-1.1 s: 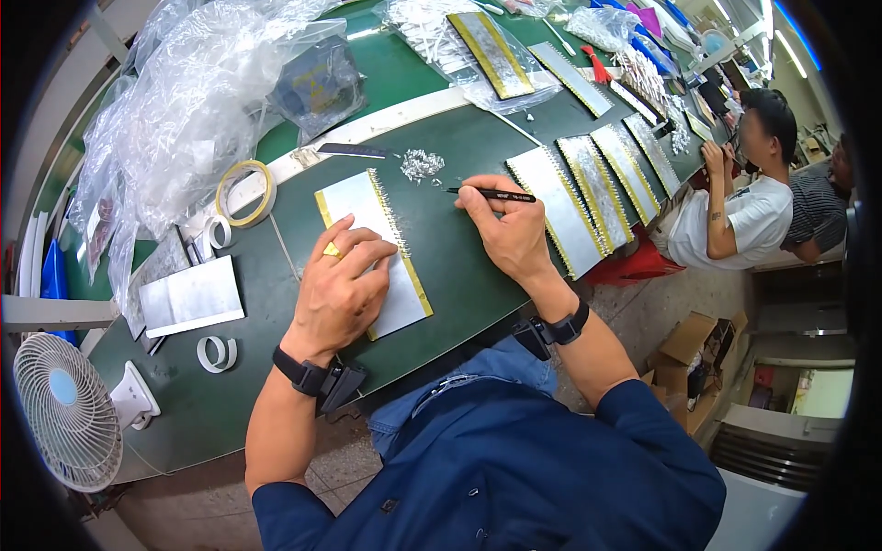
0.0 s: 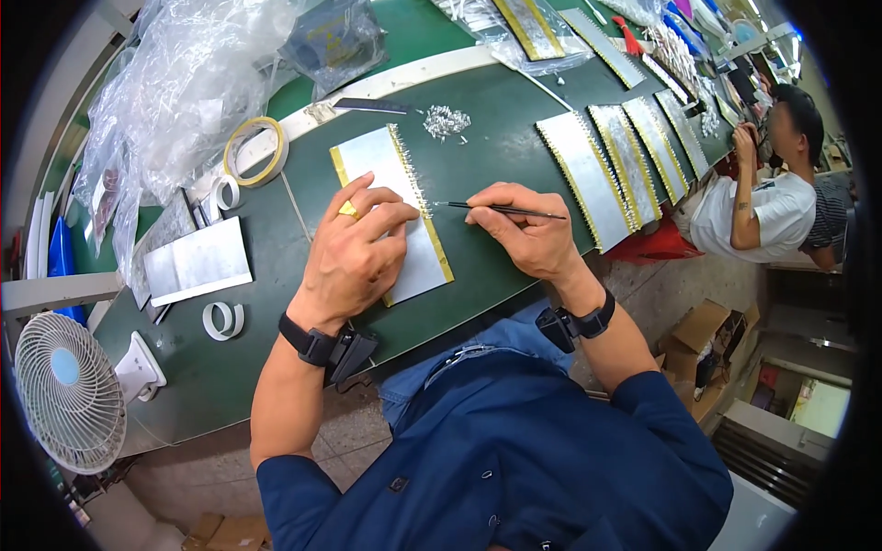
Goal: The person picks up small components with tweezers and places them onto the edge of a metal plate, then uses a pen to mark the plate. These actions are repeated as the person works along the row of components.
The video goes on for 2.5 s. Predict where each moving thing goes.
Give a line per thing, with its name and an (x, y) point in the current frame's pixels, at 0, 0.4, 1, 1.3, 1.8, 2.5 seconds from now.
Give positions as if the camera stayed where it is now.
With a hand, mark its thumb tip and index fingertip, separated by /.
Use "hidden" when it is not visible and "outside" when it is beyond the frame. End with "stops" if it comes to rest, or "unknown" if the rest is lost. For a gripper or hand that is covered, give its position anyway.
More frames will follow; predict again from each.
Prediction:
black tweezers: (502, 209) (491, 228) (489, 228) (489, 229) (516, 184) (529, 148)
right hand: (473, 214)/(468, 202) (464, 232)/(460, 223) unknown

